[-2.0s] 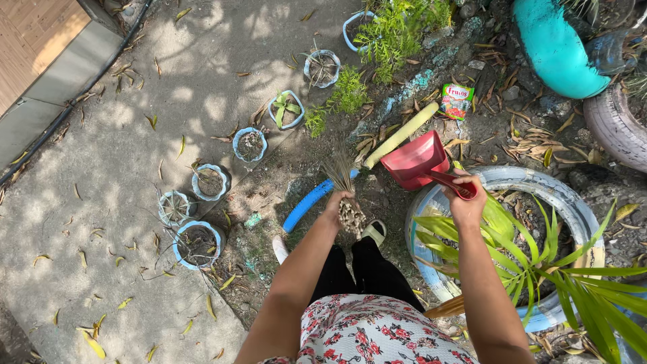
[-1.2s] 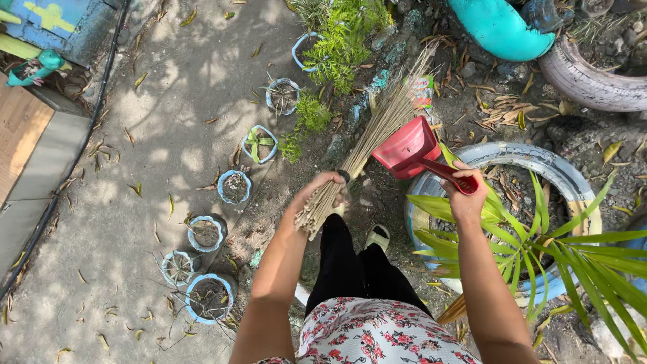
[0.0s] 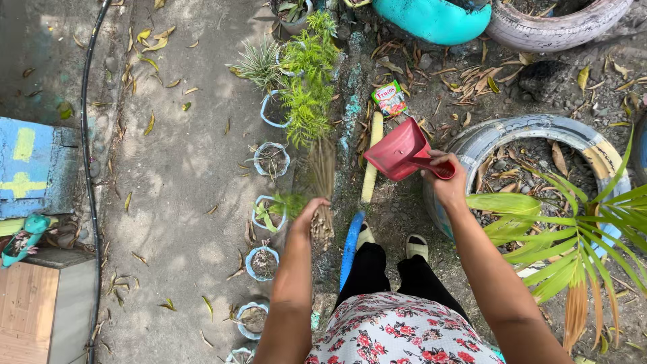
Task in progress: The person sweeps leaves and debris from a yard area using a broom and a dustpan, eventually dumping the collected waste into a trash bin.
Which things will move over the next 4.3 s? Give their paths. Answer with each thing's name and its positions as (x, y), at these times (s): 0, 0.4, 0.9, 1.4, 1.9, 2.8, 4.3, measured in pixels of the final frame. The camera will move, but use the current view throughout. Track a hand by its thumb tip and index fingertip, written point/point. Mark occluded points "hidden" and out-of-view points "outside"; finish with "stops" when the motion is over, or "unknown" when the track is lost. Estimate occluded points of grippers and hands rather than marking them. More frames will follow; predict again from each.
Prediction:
stick broom: (321, 182) (314, 197) (310, 210) (310, 215) (324, 223) (347, 186) (371, 161)
red long-handled dustpan: (404, 155) (387, 157) (382, 159) (383, 159) (380, 168) (401, 174) (479, 119)
left hand: (327, 200)/(330, 203) (328, 222)/(324, 212) (318, 230)/(311, 217) (312, 245)/(301, 221) (331, 245)/(329, 237) (348, 233)/(339, 205) (356, 198)/(360, 192)
right hand: (422, 173)/(434, 165) (408, 174)/(415, 162) (391, 174)/(397, 165) (395, 163)/(405, 153) (397, 168)/(402, 161) (467, 180)/(474, 178) (562, 164)/(578, 172)

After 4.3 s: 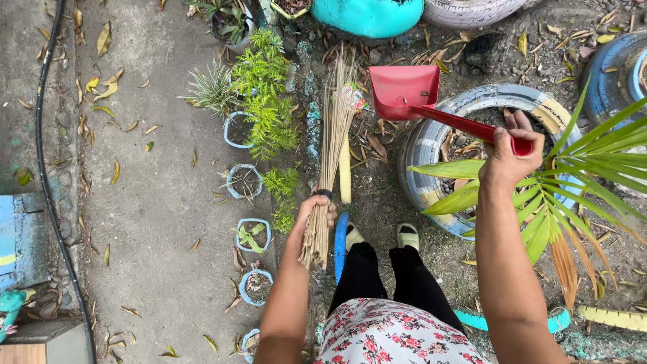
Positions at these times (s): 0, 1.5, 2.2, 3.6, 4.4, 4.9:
stick broom: (331, 162) (332, 181) (319, 162) (369, 112) (381, 89) (393, 78)
red long-handled dustpan: (417, 101) (425, 84) (394, 101) (460, 35) (473, 10) (474, 6)
green Frutos candy wrapper: (351, 99) (351, 99) (351, 99) (351, 99) (413, 87) (426, 68)
left hand: (324, 201)/(328, 195) (322, 197)/(332, 197) (315, 162)/(320, 165) (384, 127)/(377, 126) (378, 109)/(371, 91) (380, 111)/(374, 102)
right hand: (500, 128)/(515, 133) (509, 115)/(523, 118) (468, 116)/(483, 117) (518, 52)/(537, 50) (516, 23)/(528, 22) (512, 13)/(525, 13)

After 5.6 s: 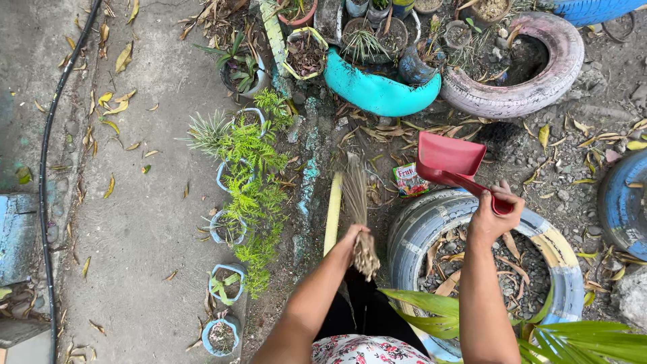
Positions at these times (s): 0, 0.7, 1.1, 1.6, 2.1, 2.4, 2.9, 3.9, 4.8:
stick broom: (358, 214) (363, 248) (397, 245) (399, 225) (397, 224) (412, 228) (342, 217) (264, 239) (267, 255)
red long-handled dustpan: (453, 167) (438, 201) (462, 199) (511, 183) (503, 179) (515, 178) (512, 177) (322, 197) (311, 194)
left hand: (371, 227)/(371, 228) (366, 270)/(369, 276) (389, 259)/(392, 254) (390, 252)/(387, 240) (381, 252)/(381, 245) (417, 232)/(420, 237) (360, 228)/(353, 218) (277, 250)/(271, 230) (270, 278)/(268, 256)
right hand: (487, 190)/(499, 196) (475, 239)/(486, 240) (511, 222)/(522, 221) (536, 212)/(549, 214) (530, 213)/(544, 212) (545, 209)/(560, 210) (526, 204)/(538, 204) (345, 193)/(343, 185) (323, 178)/(322, 169)

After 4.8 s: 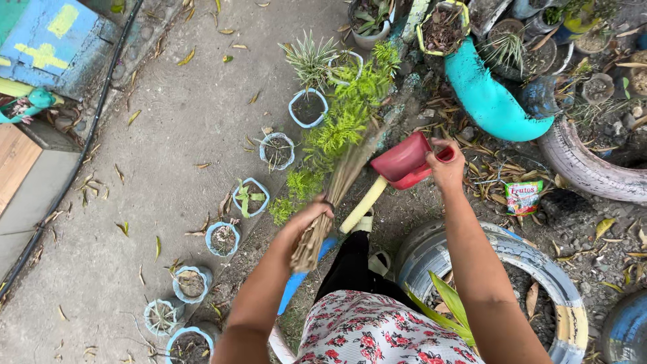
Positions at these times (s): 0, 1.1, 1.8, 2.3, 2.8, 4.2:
stick broom: (336, 194) (348, 139) (372, 146) (418, 128) (451, 130) (429, 168)
red long-handled dustpan: (407, 162) (432, 134) (446, 150) (503, 176) (545, 183) (554, 178)
left hand: (332, 215)/(332, 196) (333, 160)/(336, 140) (365, 165)/(364, 152) (422, 149)/(421, 129) (450, 152)/(457, 133) (431, 180)/(422, 167)
right hand: (429, 153)/(433, 145) (451, 154)/(460, 145) (477, 165)/(487, 157) (535, 190)/(549, 184) (555, 210)/(567, 207) (559, 211)/(571, 209)

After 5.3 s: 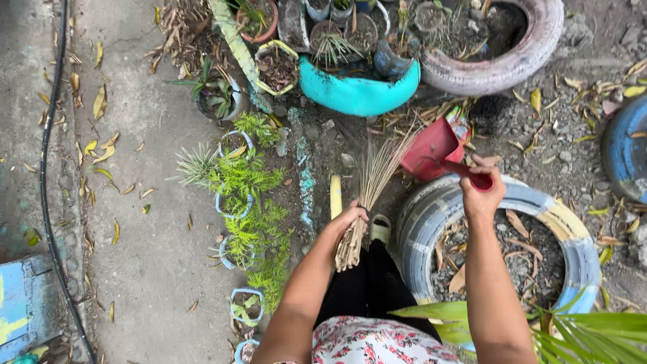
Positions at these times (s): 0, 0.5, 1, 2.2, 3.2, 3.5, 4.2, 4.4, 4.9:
stick broom: (368, 197) (415, 189) (451, 192) (380, 173) (421, 154) (442, 172) (461, 166) (458, 163) (447, 167)
red long-handled dustpan: (438, 156) (498, 137) (562, 141) (539, 126) (566, 137) (627, 154) outside outside (627, 170)
left hand: (364, 218)/(363, 196) (419, 206)/(413, 189) (451, 203)/(452, 210) (361, 195)/(367, 169) (402, 174)/(409, 158) (445, 170)/(444, 177) (449, 170)/(449, 177) (434, 170)/(438, 180) (430, 170)/(431, 178)
right hand: (465, 177)/(472, 171) (516, 177)/(527, 168) (576, 193)/(590, 189) (551, 179)/(563, 174) (584, 190)/(600, 190) (628, 215)/outside outside outside outside

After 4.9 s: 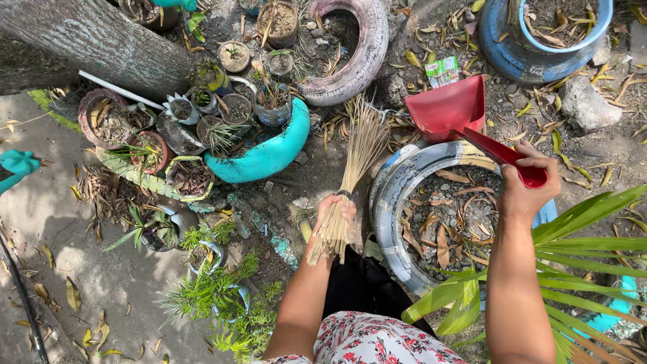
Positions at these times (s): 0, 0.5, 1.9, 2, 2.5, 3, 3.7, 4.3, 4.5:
stick broom: (351, 180) (340, 179) (354, 130) (363, 123) (329, 128) (378, 101) (381, 114) (389, 99) (384, 110)
red long-handled dustpan: (455, 117) (441, 116) (421, 91) (420, 83) (416, 73) (464, 38) (488, 71) (449, 61) (443, 58)
left hand: (340, 191)/(345, 197) (331, 185)/(332, 191) (361, 129)/(364, 136) (361, 133)/(364, 137) (323, 139)/(328, 137) (370, 109)/(370, 111) (367, 127)/(372, 121) (393, 114)/(386, 92) (388, 127)/(383, 112)
right hand: (508, 160)/(524, 157) (503, 155)/(518, 150) (470, 133)/(483, 130) (468, 129)/(482, 126) (459, 113)/(475, 107) (501, 105)/(519, 101) (500, 148)/(517, 151) (489, 114)/(505, 113) (483, 108)/(501, 104)

